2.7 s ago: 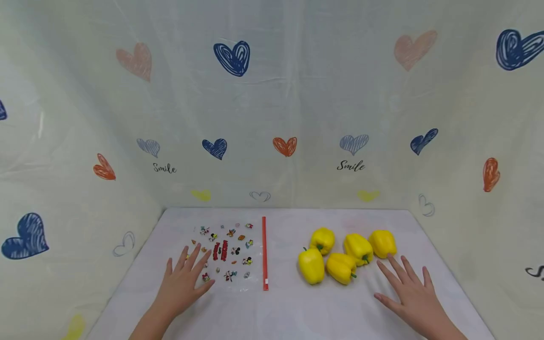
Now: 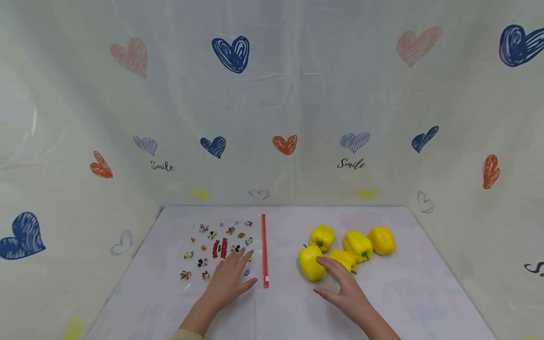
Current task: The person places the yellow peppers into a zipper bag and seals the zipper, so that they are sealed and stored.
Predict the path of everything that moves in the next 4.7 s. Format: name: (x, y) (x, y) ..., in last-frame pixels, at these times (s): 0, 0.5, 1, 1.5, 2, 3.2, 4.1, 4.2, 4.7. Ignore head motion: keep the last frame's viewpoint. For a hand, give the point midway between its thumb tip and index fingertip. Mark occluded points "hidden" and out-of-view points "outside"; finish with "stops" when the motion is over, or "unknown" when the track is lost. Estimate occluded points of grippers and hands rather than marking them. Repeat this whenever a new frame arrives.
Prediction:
left hand: (251, 270) (260, 271) (265, 275) (260, 280) (252, 289) (248, 283) stops
right hand: (312, 276) (297, 279) (286, 282) (280, 286) (273, 288) (265, 285) (265, 287) (264, 285) (264, 282)

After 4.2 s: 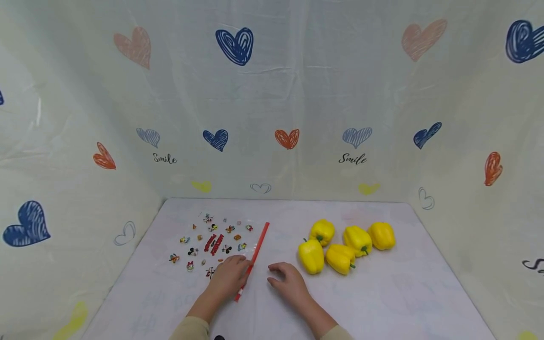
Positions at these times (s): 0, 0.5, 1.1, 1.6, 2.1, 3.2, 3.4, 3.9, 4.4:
clear cartoon-print bag with red zipper: (216, 246) (216, 246) (215, 245) (221, 244) (236, 243) (245, 233) (245, 232) (250, 233) (251, 234)
left hand: (248, 274) (247, 273) (246, 266) (241, 256) (246, 258) (242, 247) (240, 245) (245, 249) (249, 251)
right hand: (265, 277) (264, 274) (265, 271) (263, 261) (262, 252) (263, 250) (265, 252) (268, 253) (283, 253)

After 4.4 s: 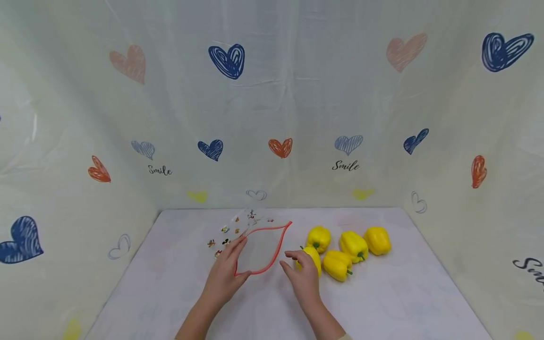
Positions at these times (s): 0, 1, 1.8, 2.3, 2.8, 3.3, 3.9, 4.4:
yellow bell pepper: (309, 262) (307, 264) (305, 261) (304, 260) (302, 257) (300, 257) (291, 259) (283, 260)
right hand: (279, 260) (301, 258) (301, 261) (300, 261) (299, 257) (297, 256) (287, 256) (280, 255)

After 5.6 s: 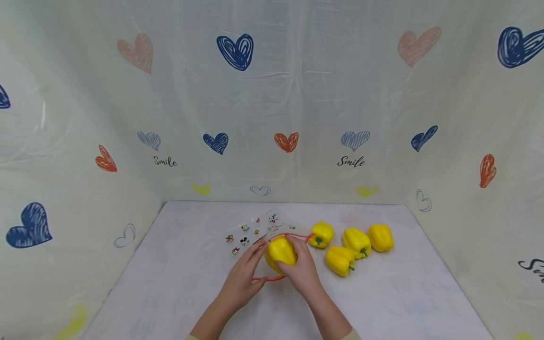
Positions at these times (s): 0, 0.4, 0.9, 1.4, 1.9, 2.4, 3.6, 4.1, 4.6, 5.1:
right hand: (277, 250) (275, 250) (271, 251) (274, 260) (279, 260) (294, 258) (344, 262) stops

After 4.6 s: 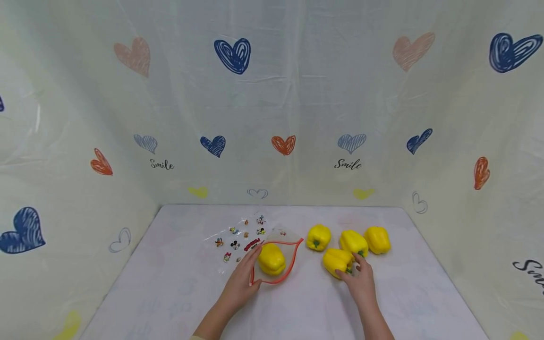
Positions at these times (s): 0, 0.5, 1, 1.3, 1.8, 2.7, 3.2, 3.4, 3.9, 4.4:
yellow bell pepper: (337, 263) (337, 262) (337, 262) (337, 262) (328, 263) (304, 272) (294, 273) (291, 271) (286, 269) (283, 266)
right hand: (345, 264) (343, 266) (343, 265) (342, 267) (332, 267) (307, 275) (296, 275) (293, 273) (288, 270) (284, 268)

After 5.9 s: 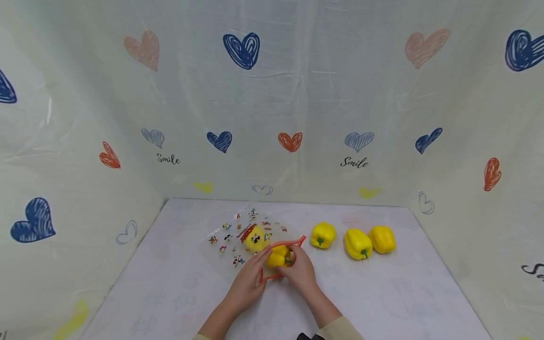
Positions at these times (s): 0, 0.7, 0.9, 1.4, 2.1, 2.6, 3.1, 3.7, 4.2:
right hand: (278, 259) (281, 261) (287, 260) (305, 257) (322, 244) (320, 240) (319, 240) (323, 242) (326, 245)

